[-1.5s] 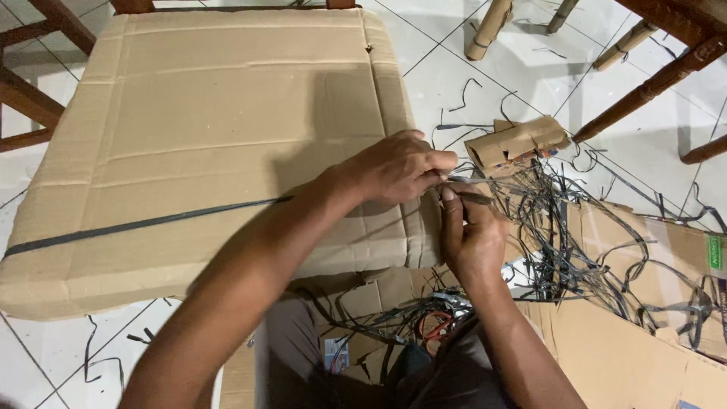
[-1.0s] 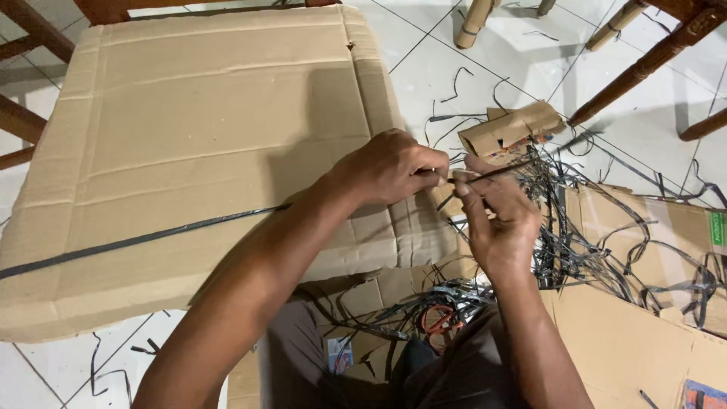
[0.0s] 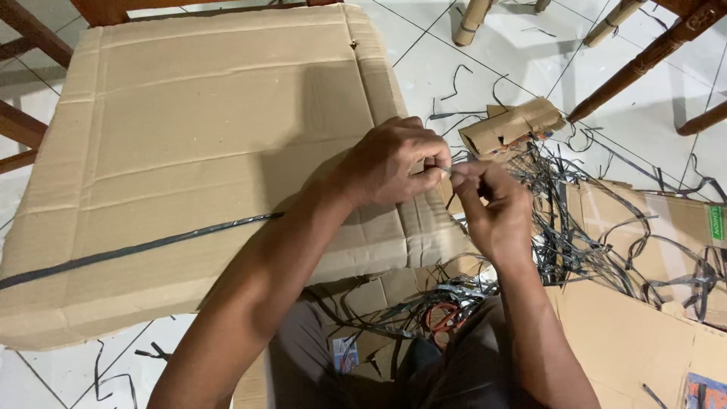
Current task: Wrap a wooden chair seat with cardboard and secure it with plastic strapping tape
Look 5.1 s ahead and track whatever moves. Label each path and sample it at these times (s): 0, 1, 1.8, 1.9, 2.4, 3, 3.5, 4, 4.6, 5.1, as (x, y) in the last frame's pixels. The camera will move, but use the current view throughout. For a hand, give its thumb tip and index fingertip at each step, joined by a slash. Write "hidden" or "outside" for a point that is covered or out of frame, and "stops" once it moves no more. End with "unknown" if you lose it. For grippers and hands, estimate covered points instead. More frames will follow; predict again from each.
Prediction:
black plastic strap: (241, 223) (244, 223) (244, 226) (245, 226) (244, 232) (243, 231) (254, 232) stops
left hand: (439, 170)/(436, 171) (461, 191)/(471, 192) (452, 150)/(445, 168) (442, 150)/(437, 168) (438, 155)/(432, 171) (448, 172)/(438, 186) (438, 162)/(425, 183) (439, 168)/(423, 188) (432, 169)/(420, 187) (442, 180)/(427, 196)
right hand: (457, 176)/(455, 171) (472, 181)/(461, 181) (457, 185)/(454, 194) (453, 184)/(457, 196) (452, 198)/(456, 209) (502, 160)/(490, 178) (485, 148)/(484, 167) (491, 144)/(487, 175) (474, 144)/(468, 160) (512, 163)/(506, 171)

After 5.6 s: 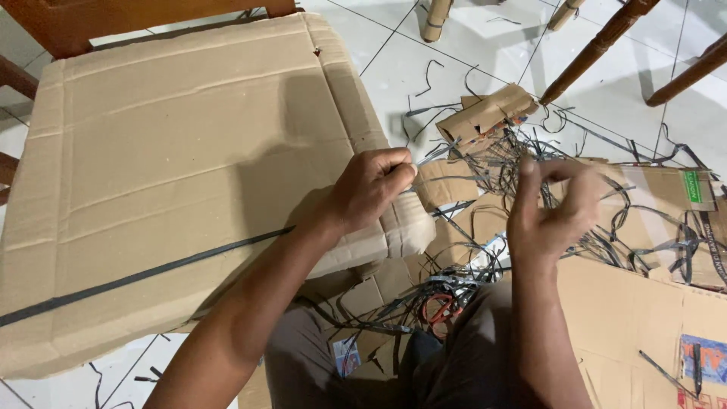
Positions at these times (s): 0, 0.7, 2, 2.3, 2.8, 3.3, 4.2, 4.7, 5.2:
left hand: (409, 171)/(382, 183) (412, 165)/(399, 187) (417, 178)/(411, 173) (416, 183)/(412, 172) (415, 181)/(410, 177) (414, 184)/(409, 179) (406, 191)/(404, 181) (407, 191)/(408, 196) (407, 181)/(398, 189)
right hand: (536, 158)/(537, 178) (444, 146)/(435, 144) (435, 146)/(428, 144) (445, 147)/(435, 144) (444, 188)/(437, 181) (425, 188)/(423, 178) (418, 193)/(418, 194) (428, 187)/(423, 196) (424, 190)/(423, 196)

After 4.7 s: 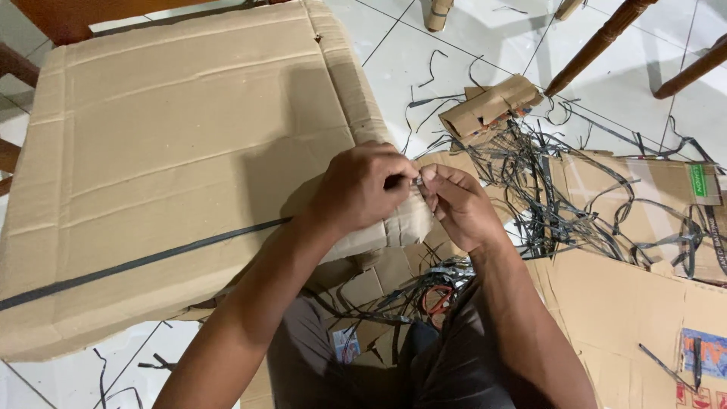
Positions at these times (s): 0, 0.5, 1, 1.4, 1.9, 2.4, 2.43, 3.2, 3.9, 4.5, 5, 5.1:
black plastic strap: hidden hidden hidden hidden hidden hidden hidden hidden hidden (392, 302) (382, 315) (383, 315)
left hand: (406, 177)/(407, 182) (406, 167)/(397, 176) (405, 169)/(403, 173) (410, 171)/(404, 177) (409, 173)/(401, 183) (420, 187)/(412, 188) (421, 186)/(413, 187) (405, 196)/(408, 172) (368, 317)/(374, 308) (368, 319)/(374, 317) (373, 327)/(374, 325) (374, 325)/(376, 325)
right hand: (428, 174)/(423, 183) (424, 177)/(423, 183) (425, 199)/(425, 207) (485, 146)/(471, 164) (443, 130)/(438, 147) (400, 154)/(392, 165) (401, 155)/(394, 164) (436, 145)/(446, 136) (436, 195)/(403, 197) (427, 281)/(428, 285) (400, 331)/(396, 319) (389, 316)/(393, 311)

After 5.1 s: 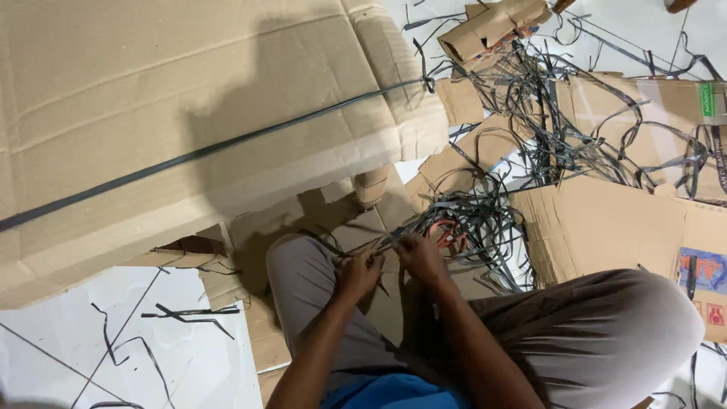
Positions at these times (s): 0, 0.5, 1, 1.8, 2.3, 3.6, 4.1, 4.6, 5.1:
black plastic strap: (386, 247) (378, 261) (368, 252) (249, 282) (199, 241) (242, 231) (309, 225) (308, 205) (314, 195)
left hand: (378, 255)/(380, 257) (366, 243)/(370, 252) (346, 242)/(358, 250) (258, 281)/(275, 286) (81, 289)/(85, 284) (290, 266)/(298, 262) (253, 242)/(265, 239) (349, 215)/(356, 219) (338, 154)/(338, 155)
right hand: (392, 248)/(396, 243) (384, 266)/(386, 269) (376, 273)/(373, 250) (235, 284)/(243, 281) (187, 229)/(200, 237) (316, 235)/(317, 234) (395, 198)/(392, 196) (357, 218)/(354, 216) (401, 158)/(396, 156)

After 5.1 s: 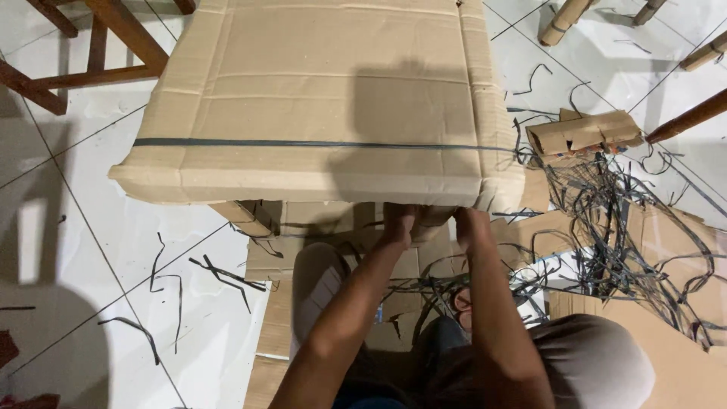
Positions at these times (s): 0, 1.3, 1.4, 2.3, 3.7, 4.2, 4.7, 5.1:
black plastic strap: (369, 224) (201, 252) (167, 244) (164, 71) (345, 63) (338, 65) (336, 69) (342, 71)
left hand: (406, 197)/(404, 198) (126, 250)/(141, 237) (76, 222)/(84, 210) outside/(325, 0) (510, 47)/(514, 63) (506, 68)/(507, 76) (476, 61)/(465, 73) (515, 72)/(503, 84)
right hand: (458, 222)/(454, 218) (559, 124)/(550, 109) (540, 110)/(524, 107) (504, 79)/(495, 92) (543, 39)/(516, 54) (533, 40)/(517, 58) (556, 59)/(545, 69) (568, 81)/(552, 98)

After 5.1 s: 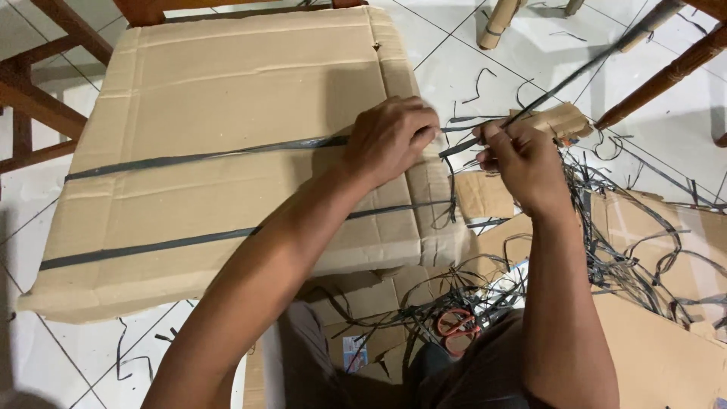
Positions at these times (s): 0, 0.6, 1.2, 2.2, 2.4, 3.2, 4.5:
black plastic strap: (261, 149) (262, 151) (260, 141) (257, 150) (258, 150) (257, 160) (249, 160)
left hand: (434, 127)/(425, 140) (434, 133)/(433, 133) (423, 128)/(430, 117) (414, 91)/(425, 127) (416, 93)/(421, 137) (406, 80)/(398, 139) (450, 109)/(441, 150)
right hand: (487, 127)/(477, 141) (446, 132)/(443, 130) (444, 136)/(441, 151) (453, 142)/(482, 163) (482, 119)/(476, 133) (470, 99)/(469, 129) (474, 102)/(462, 126)

